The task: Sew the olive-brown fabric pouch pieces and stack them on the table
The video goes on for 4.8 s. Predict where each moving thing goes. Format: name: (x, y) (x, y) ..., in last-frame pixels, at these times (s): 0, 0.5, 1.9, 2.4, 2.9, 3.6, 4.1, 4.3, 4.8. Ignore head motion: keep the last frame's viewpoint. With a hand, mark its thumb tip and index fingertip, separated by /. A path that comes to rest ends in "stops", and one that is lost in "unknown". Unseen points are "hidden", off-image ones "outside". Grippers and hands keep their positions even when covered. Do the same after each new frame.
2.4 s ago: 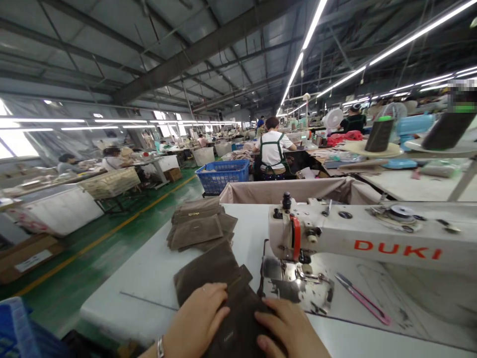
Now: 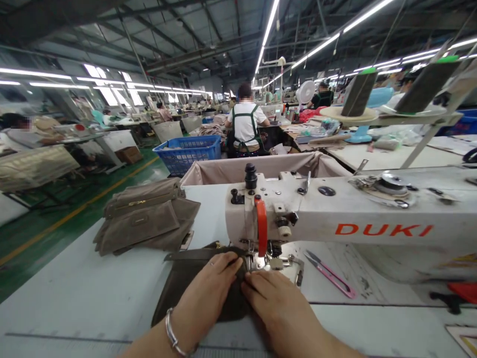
olive-brown fabric pouch: (203, 286) (213, 274) (212, 277) (211, 279) (215, 279) (215, 279) (216, 268) (215, 270) (211, 275)
left hand: (231, 275)/(248, 264) (240, 275)/(259, 267) (241, 271)/(257, 266) (239, 276)/(258, 271) (236, 277)/(257, 267) (242, 277)/(257, 267) (259, 294)/(256, 292) unknown
right hand: (252, 301)/(241, 285) (255, 303)/(245, 287) (253, 303)/(244, 288) (257, 302)/(244, 288) (289, 247)/(288, 257) (289, 271)/(280, 265) unknown

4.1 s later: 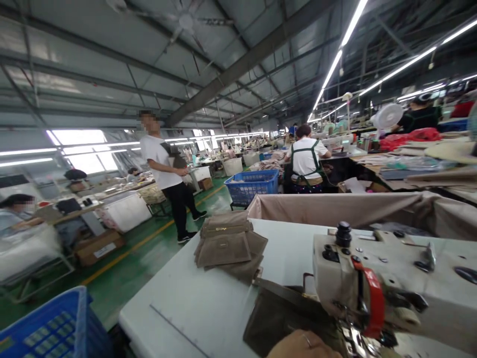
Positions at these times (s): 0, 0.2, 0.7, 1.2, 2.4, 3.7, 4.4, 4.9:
olive-brown fabric pouch: (287, 320) (288, 322) (291, 326) (294, 333) (298, 318) (293, 313) stops

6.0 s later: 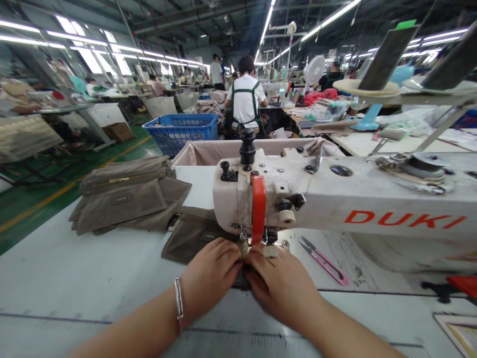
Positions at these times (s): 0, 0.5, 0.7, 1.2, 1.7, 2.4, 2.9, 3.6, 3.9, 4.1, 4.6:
olive-brown fabric pouch: (205, 245) (202, 248) (201, 248) (204, 248) (205, 240) (204, 233) (204, 223) (200, 220) (197, 224) (186, 235) (202, 298)
left hand: (240, 263)/(245, 263) (232, 257)/(241, 253) (239, 271)/(250, 265) (241, 265)/(250, 268) (241, 256)/(249, 259) (240, 255)/(247, 260) (240, 243)/(244, 251) (236, 241)/(241, 243) (227, 241)/(235, 243) (220, 241)/(229, 243) (227, 253)/(223, 257)
right hand: (253, 271)/(245, 264) (251, 276)/(245, 278) (253, 281)/(243, 280) (255, 282)/(241, 278) (257, 277)/(244, 267) (262, 272)/(249, 261) (260, 270)/(246, 251) (256, 269)/(247, 252) (256, 270)/(248, 255) (257, 270)/(250, 260) (252, 275)/(239, 250)

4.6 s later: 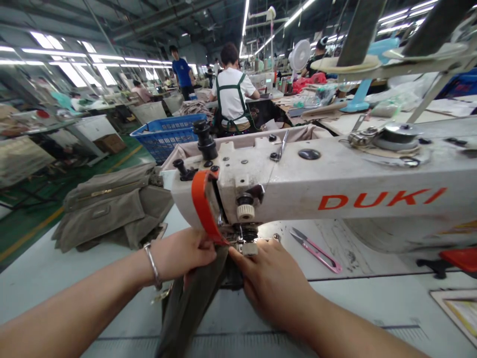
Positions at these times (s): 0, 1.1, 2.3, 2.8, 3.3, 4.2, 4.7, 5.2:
olive-brown fabric pouch: (190, 303) (203, 304) (210, 301) (209, 287) (207, 293) (206, 301) (206, 276) (206, 256)
left hand: (216, 255)/(212, 259) (222, 266)/(231, 259) (215, 352)/(247, 302) (208, 324)/(241, 297) (219, 346)/(242, 318) outside unknown
right hand: (243, 274)/(229, 250) (250, 279)/(235, 260) (241, 322)/(237, 318) unknown

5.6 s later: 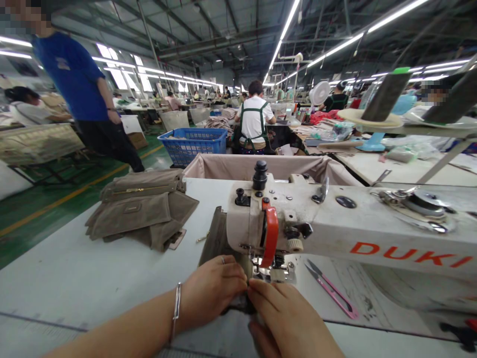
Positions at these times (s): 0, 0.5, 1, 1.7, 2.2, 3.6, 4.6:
olive-brown fabric pouch: (225, 254) (224, 246) (222, 241) (221, 229) (202, 292) (211, 268) (210, 259)
left hand: (243, 289)/(252, 295) (246, 270)/(250, 278) (244, 277)/(253, 281) (243, 258)/(246, 262) (247, 310)/(251, 295) (246, 294)/(257, 287) (247, 286)/(250, 288)
right hand: (259, 321)/(245, 293) (265, 299)/(251, 287) (265, 299)/(251, 280) (263, 293)/(252, 275) (265, 294)/(251, 278) (271, 299)/(251, 277) (261, 294)/(255, 298)

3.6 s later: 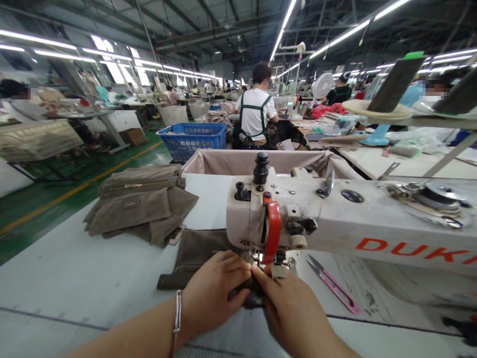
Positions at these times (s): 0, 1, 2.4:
olive-brown fabric pouch: (211, 264) (209, 254) (210, 238)
left hand: (246, 289)/(257, 282) (247, 281)/(250, 284) (245, 261)/(249, 262)
right hand: (271, 294)/(251, 272) (262, 289)/(255, 293) (264, 268)/(253, 260)

